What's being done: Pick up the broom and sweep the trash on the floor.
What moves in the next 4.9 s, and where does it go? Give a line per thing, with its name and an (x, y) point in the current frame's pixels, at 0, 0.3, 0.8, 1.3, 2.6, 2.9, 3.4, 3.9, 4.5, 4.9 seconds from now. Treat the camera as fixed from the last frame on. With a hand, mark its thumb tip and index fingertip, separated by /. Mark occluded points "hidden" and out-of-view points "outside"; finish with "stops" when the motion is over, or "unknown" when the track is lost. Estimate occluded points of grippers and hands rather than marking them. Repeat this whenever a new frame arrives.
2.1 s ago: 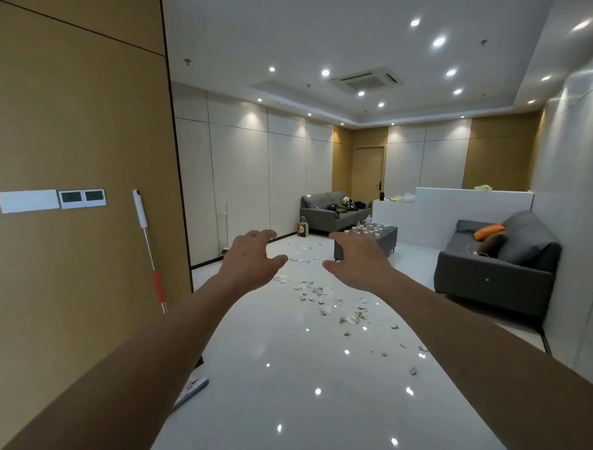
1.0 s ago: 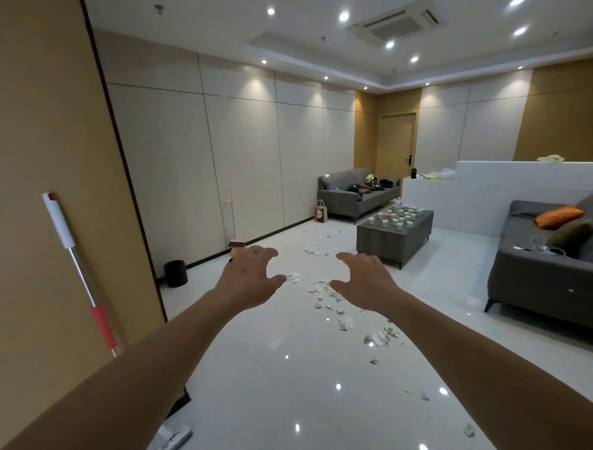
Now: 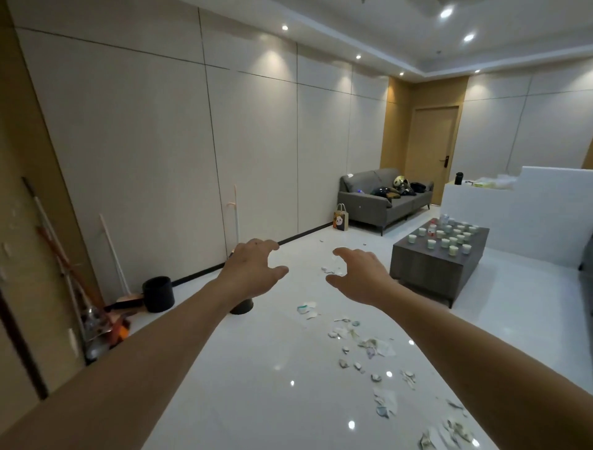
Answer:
left hand: (286, 266)/(277, 244) (287, 220)/(281, 209) (272, 204)/(268, 198) (258, 186)/(255, 182) (246, 180)/(243, 179) (240, 185)/(236, 183) (237, 194)/(235, 193) (236, 203)/(235, 204) stops
right hand: (326, 274)/(334, 248) (315, 224)/(321, 210) (290, 209)/(294, 201) (271, 191)/(276, 186) (252, 186)/(254, 184) (246, 190)/(247, 190) (242, 197)/(242, 198) (236, 205)/(236, 205) (237, 208)/(237, 207) (236, 210)/(237, 210)

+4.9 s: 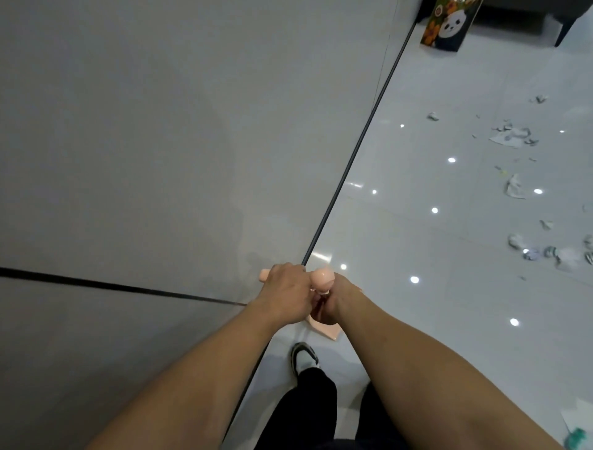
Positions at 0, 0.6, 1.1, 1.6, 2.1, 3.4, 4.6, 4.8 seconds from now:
peach broom with white handle: (321, 295) (376, 298) (434, 253) (500, 210) (479, 123) (555, 66) outside outside
crumpled white paper scraps: (533, 199) (533, 199) (533, 199) (533, 199) (533, 199) outside outside outside
left hand: (313, 284)/(310, 284) (311, 272)/(307, 264) (433, 230)/(419, 205) (531, 182)/(514, 162) (502, 60)/(489, 57) outside outside outside
right hand: (310, 290)/(314, 287) (373, 297)/(376, 292) (451, 247)/(458, 251) (555, 223)/(554, 221) (520, 98)/(517, 104) outside outside outside

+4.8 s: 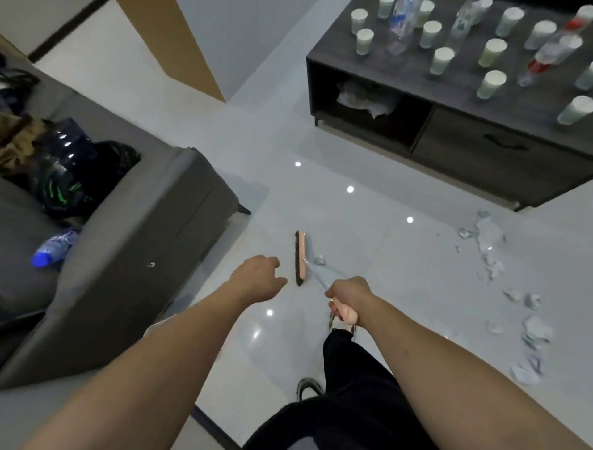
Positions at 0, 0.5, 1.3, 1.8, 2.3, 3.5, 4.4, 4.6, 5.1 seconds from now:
peach broom with white handle: (321, 280) (428, 235) (316, 168) (404, 185) (410, 163) (569, 169) outside outside (574, 200)
crumpled white paper scraps: (510, 292) (510, 292) (510, 292) (485, 171) (509, 299) (509, 299) outside (542, 317) (542, 317)
left hand: (284, 275)/(275, 259) (380, 224)/(375, 212) (281, 151)/(288, 153) (362, 148)/(376, 150) (408, 138)/(419, 142) (571, 136)/(576, 141) outside outside (519, 145)/(526, 151)
right hand: (329, 299)/(330, 297) (419, 255)/(420, 253) (319, 187)/(322, 186) (385, 207)/(389, 201) (404, 180)/(405, 184) (570, 178)/(568, 182) outside (592, 193)/(582, 204) (562, 210)/(559, 212)

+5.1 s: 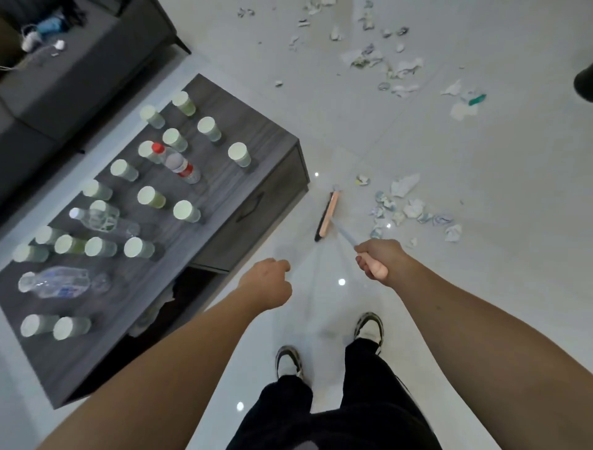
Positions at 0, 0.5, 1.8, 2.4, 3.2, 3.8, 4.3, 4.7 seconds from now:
peach broom with white handle: (347, 238) (319, 339) (550, 356) (419, 239) outside (558, 193) (518, 148) (468, 87)
crumpled white paper scraps: (406, 209) (406, 209) (406, 209) (411, 199) (439, 185) (439, 185) (430, 157) (421, 141)
left hand: (282, 279)/(286, 262) (261, 330)/(269, 311) (413, 291)/(421, 274) (371, 213)/(381, 209) (502, 221)/(511, 219) (495, 199)/(493, 191) (448, 159)/(450, 155) (417, 142)/(416, 139)
right hand: (355, 251)/(357, 253) (341, 357)/(347, 356) (491, 346)/(502, 354) (399, 243)/(404, 242) (555, 341)/(566, 342) (535, 215)/(549, 214) (511, 168)/(516, 165) (474, 101)/(472, 107)

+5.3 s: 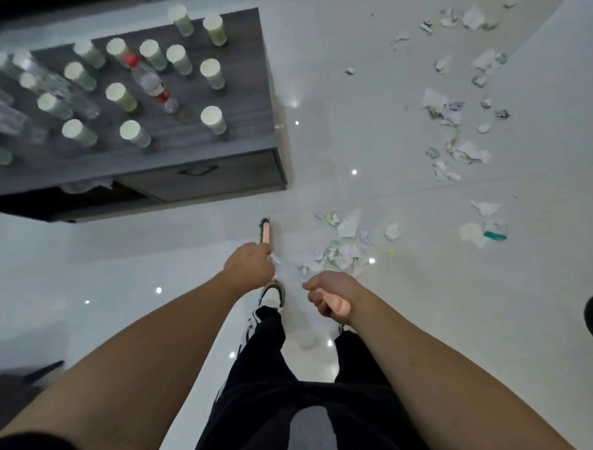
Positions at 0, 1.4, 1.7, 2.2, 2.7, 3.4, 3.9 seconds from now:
peach broom with white handle: (296, 270) (390, 199) (392, 201) (352, 275) (387, 206) (489, 121) (432, 97)
crumpled white paper scraps: (344, 246) (399, 174) (409, 129) (424, 108) (424, 108) (580, 0) (467, 92)
left hand: (265, 259)/(267, 251) (313, 179)/(316, 170) (320, 167)/(329, 162) (330, 200)/(342, 199) (332, 169)/(342, 168) (403, 110)/(407, 108) (388, 78)/(390, 79)
right hand: (304, 288)/(306, 286) (379, 234)/(382, 229) (364, 223)/(376, 219) (338, 269)/(345, 271) (371, 209)/(378, 209) (476, 135)/(484, 134) (435, 110)/(436, 110)

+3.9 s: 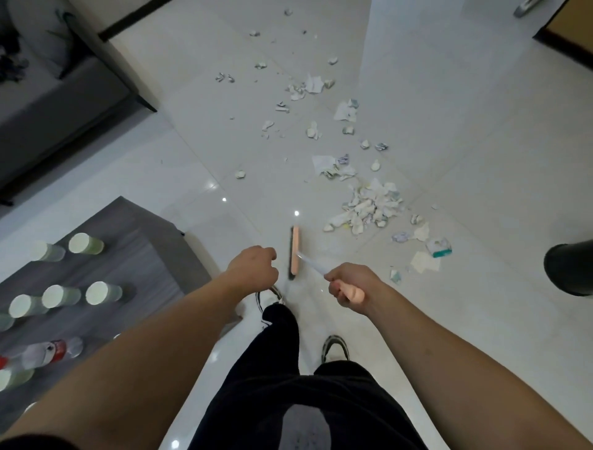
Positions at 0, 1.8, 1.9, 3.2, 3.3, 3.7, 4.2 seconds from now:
peach broom with white handle: (318, 268) (154, 87) (124, 87) (88, 23) (97, 15) outside outside
left hand: (269, 266)/(272, 254) (110, 116)/(116, 118) (105, 115)/(110, 116) (76, 42)/(84, 45) (77, 32)/(86, 36) (100, 0)/(107, 5) outside/(99, 1)
right hand: (327, 281)/(329, 278) (154, 98)/(154, 96) (131, 95)/(132, 94) (92, 31)/(93, 28) (98, 23)/(101, 22) outside outside

